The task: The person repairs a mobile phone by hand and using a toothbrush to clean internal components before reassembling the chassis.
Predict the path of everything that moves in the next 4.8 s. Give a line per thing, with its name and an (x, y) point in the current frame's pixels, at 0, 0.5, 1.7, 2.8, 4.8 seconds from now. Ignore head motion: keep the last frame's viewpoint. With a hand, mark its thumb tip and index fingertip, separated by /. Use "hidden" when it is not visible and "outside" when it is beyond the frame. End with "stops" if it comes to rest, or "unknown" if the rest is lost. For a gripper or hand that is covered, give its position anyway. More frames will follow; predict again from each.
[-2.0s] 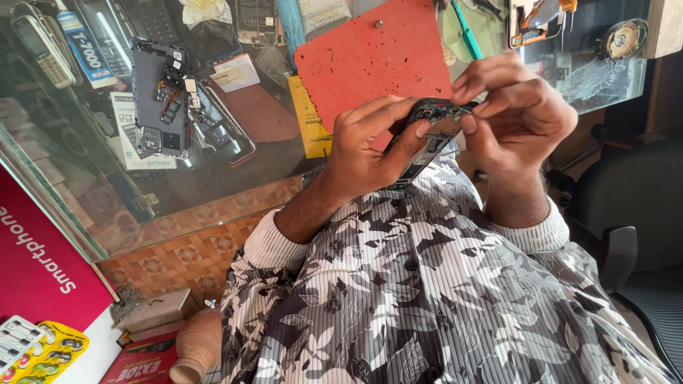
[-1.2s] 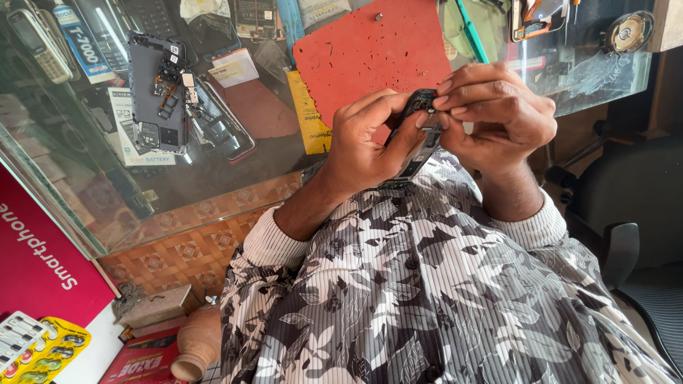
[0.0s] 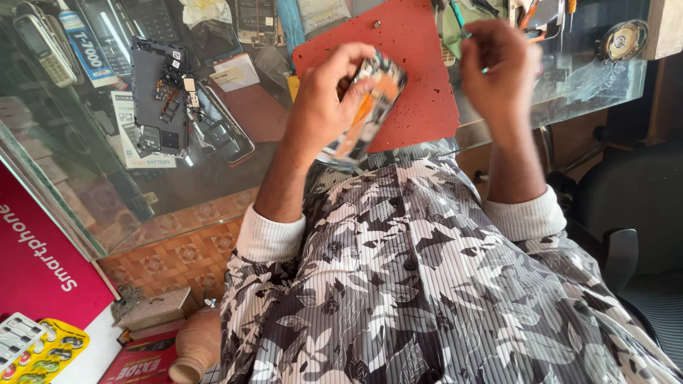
opened smartphone chassis: (361, 112) (349, 106) stops
stained plastic bottle with needle nozzle: hidden hidden (467, 61) (452, 58) hidden
left hand: (374, 78)/(369, 52) (395, 125)/(378, 71) (391, 112)/(378, 71) stops
right hand: (472, 36)/(471, 25) (625, 12)/(639, 16) (456, 77)/(467, 43) (446, 77)/(452, 44) unknown

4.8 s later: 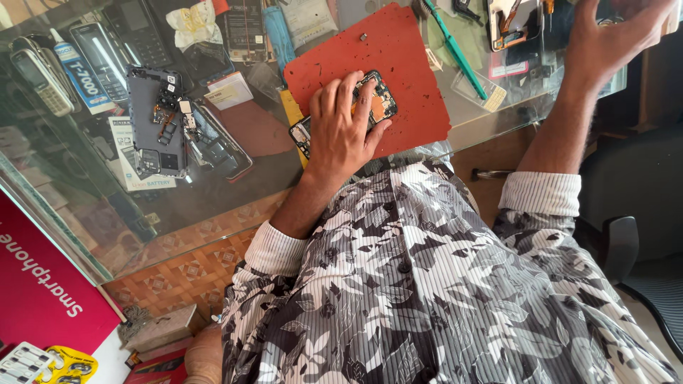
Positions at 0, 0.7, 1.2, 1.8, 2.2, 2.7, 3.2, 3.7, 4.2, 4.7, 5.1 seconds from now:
green toothbrush: (454, 48) (416, 57) (410, 74) (402, 62) (387, 71) (383, 72) (391, 65) (403, 64) (388, 68) (394, 69) (399, 65)

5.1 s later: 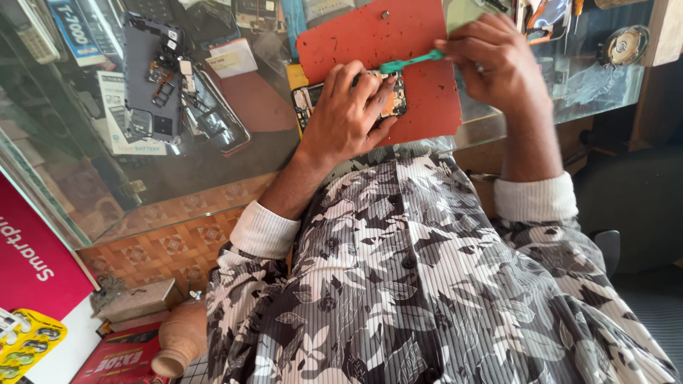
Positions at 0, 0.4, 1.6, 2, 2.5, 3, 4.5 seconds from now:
green toothbrush: (437, 54) (440, 58) (452, 58) (462, 59) (445, 82) (442, 101) (463, 62)
left hand: (392, 121)/(389, 77) (393, 119)/(390, 76) (392, 118)/(389, 76) (391, 119)/(389, 75) (392, 120)/(387, 75) (392, 124)/(386, 77) (384, 109)/(393, 66)
right hand: (459, 55)/(445, 51) (458, 59)/(446, 52) (463, 61)/(458, 55) (472, 61)/(470, 57) (453, 83)/(448, 76) (463, 97)/(450, 87) (477, 67)/(472, 60)

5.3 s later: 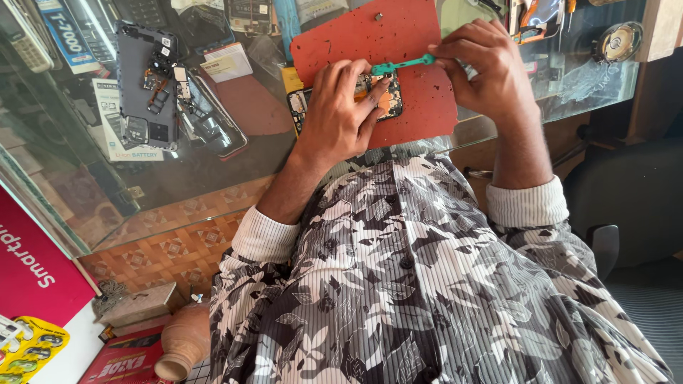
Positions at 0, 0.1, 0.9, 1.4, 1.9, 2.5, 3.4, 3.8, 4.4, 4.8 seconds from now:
opened smartphone chassis: (345, 103) (345, 104) (344, 103) (346, 108) (345, 111) (342, 110) (369, 122) (365, 120) (366, 122) (372, 122)
green toothbrush: (429, 59) (443, 57) (479, 25) (457, 61) stops
tiny phone camera module: (378, 16) (378, 16) (378, 16) (378, 16) (378, 16) (369, 13) (373, 76) hidden hidden hidden
left hand: (381, 111)/(385, 82) (383, 111)/(386, 82) (385, 109)/(370, 54) (386, 113)/(374, 76) (382, 109)/(374, 77) (361, 95)/(349, 70) (364, 88)/(366, 67) (360, 84)/(366, 69) (363, 88)/(367, 77) (359, 83)/(366, 76)
right hand: (446, 62)/(441, 56) (455, 61)/(448, 52) (491, 39)/(486, 24) (398, 85)/(395, 63) (393, 82)/(390, 69) (381, 32)/(372, 20) (381, 88)/(377, 81) (376, 88)/(379, 77) (376, 93)/(377, 83) (404, 79)/(405, 64)

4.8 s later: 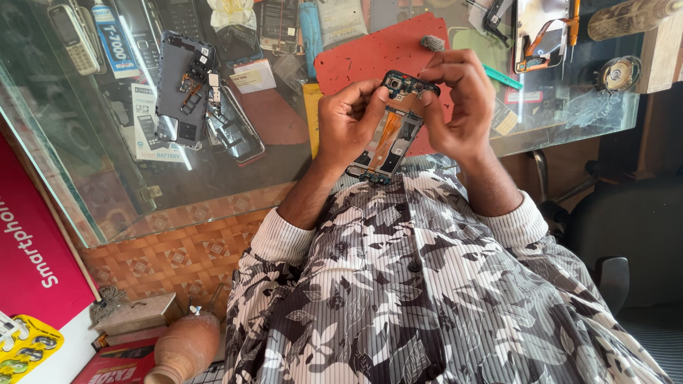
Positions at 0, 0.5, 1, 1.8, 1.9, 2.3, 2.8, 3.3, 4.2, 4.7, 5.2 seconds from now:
opened smartphone chassis: (393, 128) (395, 128) (407, 131) (409, 132) (409, 132) (407, 135) (403, 134) (393, 125) (370, 108) stops
green toothbrush: (487, 70) (487, 70) (487, 70) (487, 70) (487, 70) (487, 70) (487, 70) (487, 70) (454, 102) (479, 119) (503, 97)
left hand: (383, 92)/(389, 87) (385, 95)/(388, 89) (394, 109)/(400, 93) (398, 107)/(402, 97) (398, 107)/(402, 96) (398, 109)/(402, 102) (395, 105)/(396, 104) (386, 93)/(388, 90) (405, 122)/(399, 80) (403, 119)/(397, 82) (402, 117)/(407, 85)
right hand: (425, 89)/(427, 75) (416, 100)/(422, 75) (409, 108)/(423, 81) (409, 111)/(426, 83) (409, 111)/(426, 84) (408, 114)/(425, 86) (407, 113)/(419, 86) (417, 109)/(423, 75) (459, 129)/(441, 96) (477, 146)/(461, 119) (491, 126)/(488, 95)

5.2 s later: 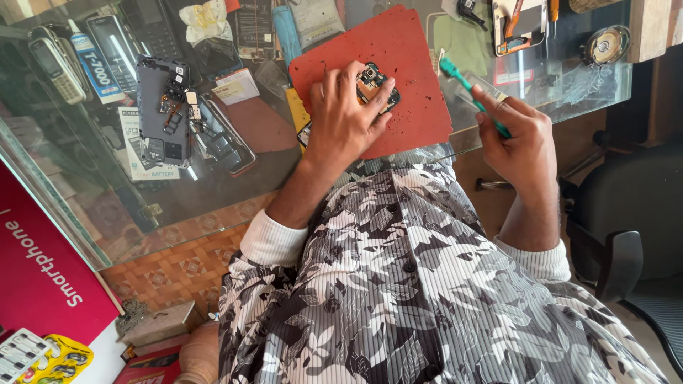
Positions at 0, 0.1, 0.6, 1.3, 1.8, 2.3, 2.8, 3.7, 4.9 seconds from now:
opened smartphone chassis: (351, 107) (361, 102) (358, 122) (352, 128) (360, 123) (358, 122) (364, 126) (368, 128) (368, 132)
green toothbrush: (475, 97) (478, 91) (486, 54) stops
light green cleaning cloth: (462, 47) (462, 47) (462, 47) (462, 47) (462, 47) (476, 52) (507, 175) (414, 133) (380, 99)
left hand: (389, 115)/(390, 83) (391, 115)/(389, 75) (329, 82)/(363, 45) (341, 95)/(353, 59) (348, 84)/(373, 69) (342, 82)/(369, 65) (355, 89)/(372, 65) (364, 88)/(379, 83) (366, 91)/(373, 86)
right hand: (480, 117)/(473, 87) (482, 111)/(478, 79) (472, 85)/(484, 46) (493, 97)/(497, 92) (469, 115)/(471, 111) (476, 90)/(479, 81) (496, 172)/(497, 163) (448, 96)/(454, 104) (394, 106)/(384, 85)

